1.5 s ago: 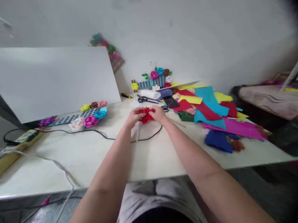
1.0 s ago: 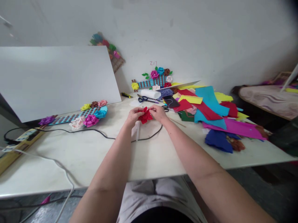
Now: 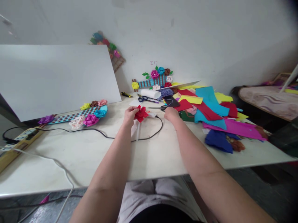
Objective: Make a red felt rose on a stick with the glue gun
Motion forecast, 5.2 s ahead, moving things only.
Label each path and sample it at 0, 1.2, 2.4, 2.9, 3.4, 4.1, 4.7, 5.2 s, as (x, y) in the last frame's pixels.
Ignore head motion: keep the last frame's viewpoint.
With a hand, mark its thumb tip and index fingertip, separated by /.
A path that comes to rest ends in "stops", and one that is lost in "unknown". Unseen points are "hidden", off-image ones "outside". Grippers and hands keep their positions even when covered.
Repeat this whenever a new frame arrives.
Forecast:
red felt flower: (142, 113) (145, 116) stops
left hand: (140, 110)/(137, 110) (145, 112)/(143, 112) (146, 112)/(145, 113) (146, 114)/(146, 114) (145, 114)/(144, 114) (143, 111)/(140, 114) stops
right hand: (165, 116)/(165, 113) (147, 110)/(148, 112) (148, 111)/(145, 110) (147, 113)/(144, 111) (147, 113)/(143, 111) (151, 113)/(142, 110) (152, 113)/(142, 109) (149, 112)/(143, 110)

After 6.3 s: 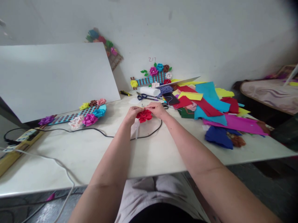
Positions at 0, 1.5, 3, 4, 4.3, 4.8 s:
left hand: (144, 110)/(143, 112) (147, 109)/(144, 110) (146, 109)/(141, 104) stops

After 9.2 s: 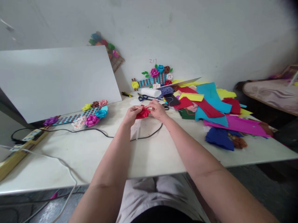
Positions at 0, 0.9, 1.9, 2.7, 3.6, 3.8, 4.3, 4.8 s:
left hand: (144, 108)/(142, 108) (145, 108)/(143, 109) (142, 110)/(141, 104) (142, 106)/(141, 103) (142, 109)/(142, 104) (143, 109)/(141, 104) (143, 107)/(138, 101) (141, 107)/(143, 107)

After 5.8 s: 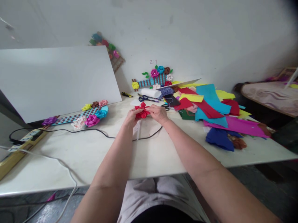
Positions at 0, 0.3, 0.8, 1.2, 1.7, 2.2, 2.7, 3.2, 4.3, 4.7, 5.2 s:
red felt flower: (142, 111) (141, 112) (139, 109) (137, 108) (132, 106) (133, 106) (135, 107) stops
thin wooden stick: (148, 110) (149, 111) (163, 116) (176, 121) stops
white hot glue gun: hidden hidden (144, 115) (144, 115) (143, 115) (157, 104) stops
left hand: (143, 109)/(142, 109) (143, 109)/(142, 109) (141, 108)/(140, 107) (139, 106)/(137, 106) (134, 105)/(132, 105) (134, 106)/(133, 106) (136, 107)/(134, 106) stops
right hand: (148, 110)/(144, 109) (148, 110)/(146, 108) (158, 108)/(157, 109) (157, 110)/(156, 108) (151, 117)/(147, 111) (153, 108)/(154, 108) (153, 110)/(158, 113) stops

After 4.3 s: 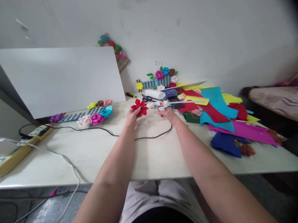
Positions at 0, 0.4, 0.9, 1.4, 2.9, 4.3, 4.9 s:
red felt flower: (140, 108) (140, 108) (140, 108) (139, 108) (136, 107) (147, 111) (147, 112)
white hot glue gun: (159, 105) (160, 105) (160, 105) (160, 106) hidden (150, 120) (150, 120)
left hand: (141, 107)/(140, 107) (141, 107)/(139, 107) (141, 107)/(139, 107) (140, 107)/(139, 107) (137, 105)/(136, 104) (145, 106)/(147, 107) (144, 109)/(146, 108)

